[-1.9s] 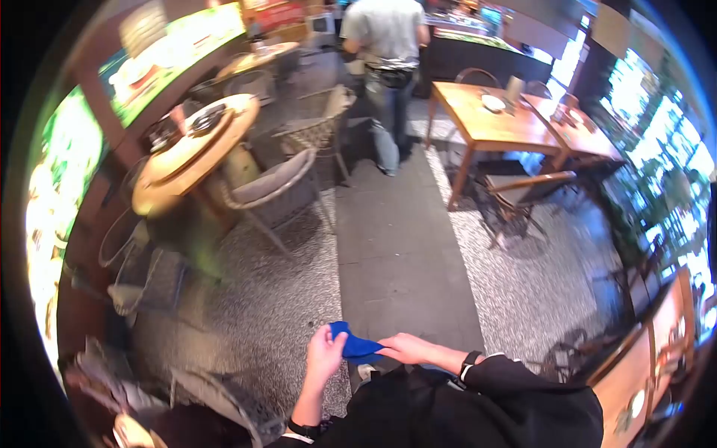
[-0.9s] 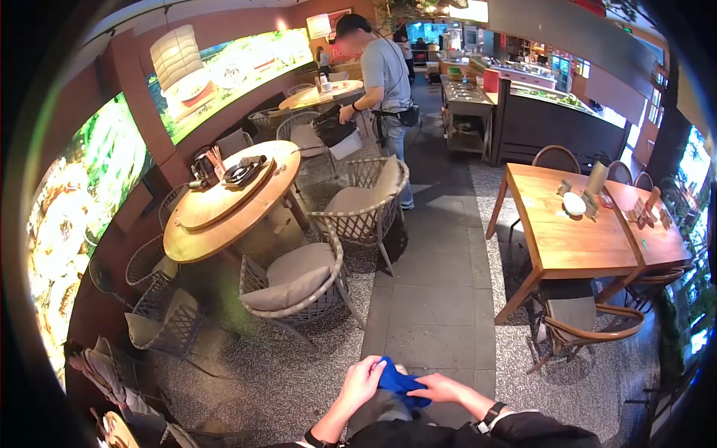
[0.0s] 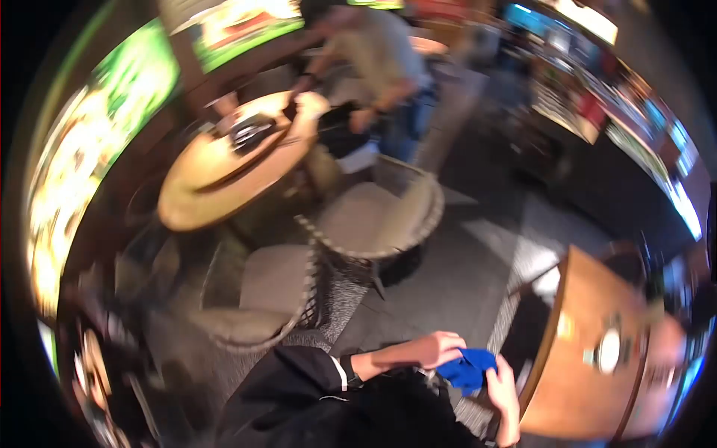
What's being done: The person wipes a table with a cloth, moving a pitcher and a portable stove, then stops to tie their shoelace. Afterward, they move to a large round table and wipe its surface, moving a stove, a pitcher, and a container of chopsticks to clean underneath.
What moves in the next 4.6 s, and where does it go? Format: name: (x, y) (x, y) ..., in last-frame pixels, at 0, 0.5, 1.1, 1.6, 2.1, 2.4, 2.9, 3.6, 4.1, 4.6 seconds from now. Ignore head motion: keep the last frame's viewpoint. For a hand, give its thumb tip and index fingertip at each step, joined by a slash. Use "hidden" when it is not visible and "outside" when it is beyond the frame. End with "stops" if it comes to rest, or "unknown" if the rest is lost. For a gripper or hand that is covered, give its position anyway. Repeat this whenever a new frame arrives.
blue cleaning cloth: (468, 368) (381, 306) (257, 349) (181, 367) (179, 299) (181, 268) (213, 214) (201, 206) (176, 201) (197, 213)
left hand: (460, 356)/(463, 350) (355, 292)/(359, 294) (262, 350)/(250, 342) (164, 363)/(164, 360) (75, 294)/(83, 291) (91, 282)/(92, 267) (140, 256)/(145, 249) (156, 233)/(159, 232) (159, 230)/(161, 230) (162, 221)/(164, 222)
right hand: (489, 368)/(485, 357) (410, 316)/(403, 311) (264, 347)/(246, 339) (180, 357)/(179, 353) (182, 283)/(176, 286) (183, 250)/(182, 251) (210, 214)/(216, 204) (201, 205)/(205, 196) (171, 203)/(175, 194) (198, 213)/(203, 203)

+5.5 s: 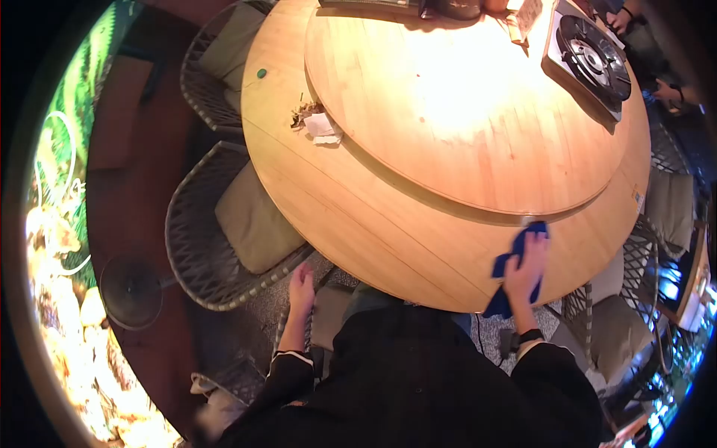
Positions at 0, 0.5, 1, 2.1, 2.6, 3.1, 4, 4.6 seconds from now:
blue cleaning cloth: (520, 268) (377, 231) (351, 224) (582, 237) (551, 173) (546, 129) (377, 95) (360, 100)
left hand: (308, 271)/(304, 261) (289, 276)/(290, 267) (285, 271)/(288, 263) (288, 230)/(290, 228) (398, 166)/(400, 173) (408, 182)/(397, 172) (413, 201)/(410, 179) (422, 200)/(414, 178)
right hand: (516, 256)/(530, 233) (360, 226)/(364, 195) (339, 221)/(345, 193) (605, 244)/(611, 238) (529, 170)/(534, 145) (536, 118)/(540, 96) (367, 102)/(352, 83) (350, 107)/(333, 89)

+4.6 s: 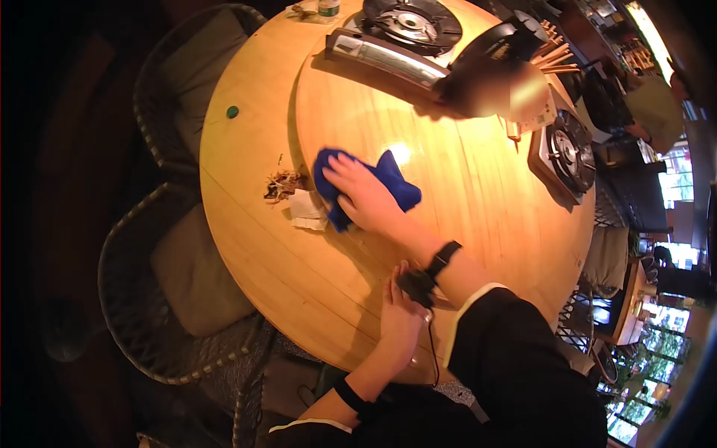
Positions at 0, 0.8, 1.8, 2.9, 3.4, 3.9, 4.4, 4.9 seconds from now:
blue cleaning cloth: (364, 188) (469, 268) (472, 267) (363, 187) (457, 247) (458, 274) (548, 256) (480, 241)
left hand: (417, 300)/(409, 277) (356, 320)/(347, 291) (311, 248)/(323, 254) (305, 353)/(304, 355) (337, 359)/(340, 351) (331, 356)/(332, 351) (350, 375)/(346, 370) (389, 390)/(389, 390)
right hand: (350, 193)/(334, 168) (458, 279)/(451, 253) (465, 258)/(469, 235) (341, 200)/(322, 178) (455, 240)/(456, 215) (429, 287)/(431, 258) (544, 259)/(551, 242) (464, 223)/(470, 206)

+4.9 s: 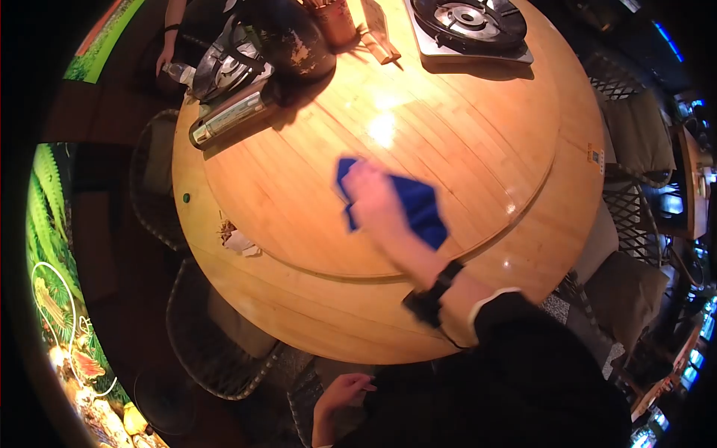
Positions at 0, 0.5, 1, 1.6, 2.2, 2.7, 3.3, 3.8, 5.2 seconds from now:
blue cleaning cloth: (392, 203) (302, 267) (490, 202) (464, 224) (534, 164) (545, 159) (544, 182) (552, 148) (567, 106)
round wooden turntable: (379, 132) (379, 132) (379, 132) (379, 132) (380, 129) (382, 133) (386, 111) (401, 110) (425, 89)
left hand: (365, 378)/(374, 378) (323, 375)/(334, 376) (330, 366)/(340, 368) (422, 348)/(424, 348) (435, 272)/(415, 259) (414, 292)/(392, 281) (459, 261)/(423, 255) (459, 265)/(419, 261) (470, 236)/(451, 242)
right hand: (360, 194)/(355, 174) (286, 280)/(267, 266) (506, 189)/(508, 167) (449, 226)/(437, 208) (522, 166)/(516, 151) (541, 151)/(534, 134) (538, 192)/(526, 181) (544, 163)/(534, 154) (565, 103)/(556, 94)

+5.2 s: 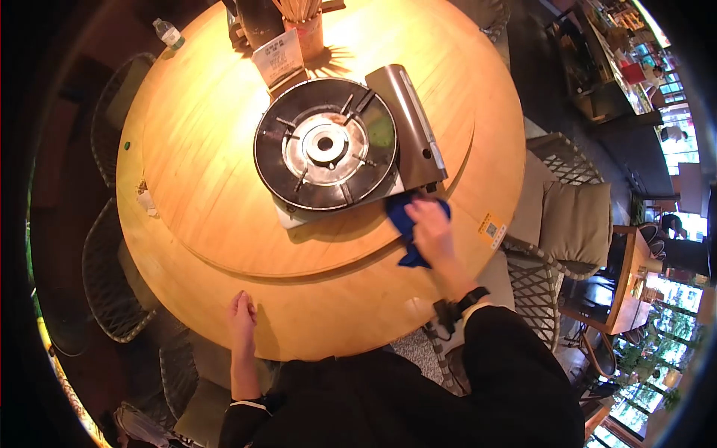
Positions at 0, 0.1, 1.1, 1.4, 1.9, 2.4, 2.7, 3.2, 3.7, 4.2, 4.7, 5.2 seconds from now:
blue cleaning cloth: (417, 227) (435, 217) (428, 205) (402, 213) (426, 177) (445, 176) (410, 201) (373, 237) (457, 196) (435, 118) (441, 229) (403, 174)
round wooden turntable: (305, 140) (306, 136) (322, 139) (325, 145) (326, 143) (344, 142) stops
left hand: (244, 296)/(239, 289) (248, 290)/(250, 287) (213, 272)/(220, 270) (260, 275)/(270, 275) (263, 281)/(274, 277) (260, 291)/(271, 285) (270, 292)/(279, 285) (306, 286)/(315, 280) (316, 283)/(322, 276) (327, 272)/(333, 277) (305, 268)/(312, 278) (317, 312)/(325, 304)
right hand: (420, 222)/(410, 210) (433, 208)/(423, 196) (422, 206)/(414, 190) (390, 202)/(386, 191) (396, 168)/(394, 155) (447, 159)/(444, 149) (393, 189)/(384, 176) (348, 232)/(340, 221) (470, 186)/(472, 172) (425, 102)/(415, 89) (432, 239)/(422, 240) (381, 163)/(368, 152)

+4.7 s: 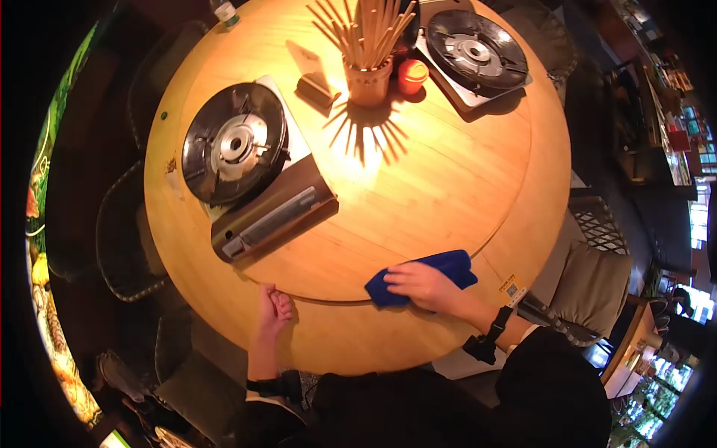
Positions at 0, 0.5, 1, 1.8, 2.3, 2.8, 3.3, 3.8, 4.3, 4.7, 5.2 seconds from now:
blue cleaning cloth: (421, 279) (389, 206) (401, 239) (471, 258) (417, 294) (455, 246) (502, 247) (492, 264) (426, 307) (514, 281) (552, 254)
round wooden turntable: (353, 157) (353, 157) (353, 157) (370, 157) (377, 160) (385, 173) (358, 174) (388, 169) (389, 165) (407, 167) (408, 159)
left hand: (273, 283)/(277, 295) (274, 330)/(287, 323) (283, 357)/(285, 346) (318, 298)/(320, 292) (311, 297)/(306, 292) (365, 315)/(364, 308) (377, 315)/(376, 316) (362, 311)/(365, 313) (316, 306)/(320, 303) (395, 309)/(397, 308) (411, 310)/(411, 302)
right hand: (409, 287)/(396, 287) (366, 189)/(350, 174) (380, 214)/(384, 198) (455, 249)/(462, 235) (402, 285)/(398, 273) (440, 222)/(442, 209) (500, 238)/(502, 223) (489, 249)/(489, 237) (402, 313)/(396, 301) (520, 275)/(526, 262) (531, 250)/(537, 238)

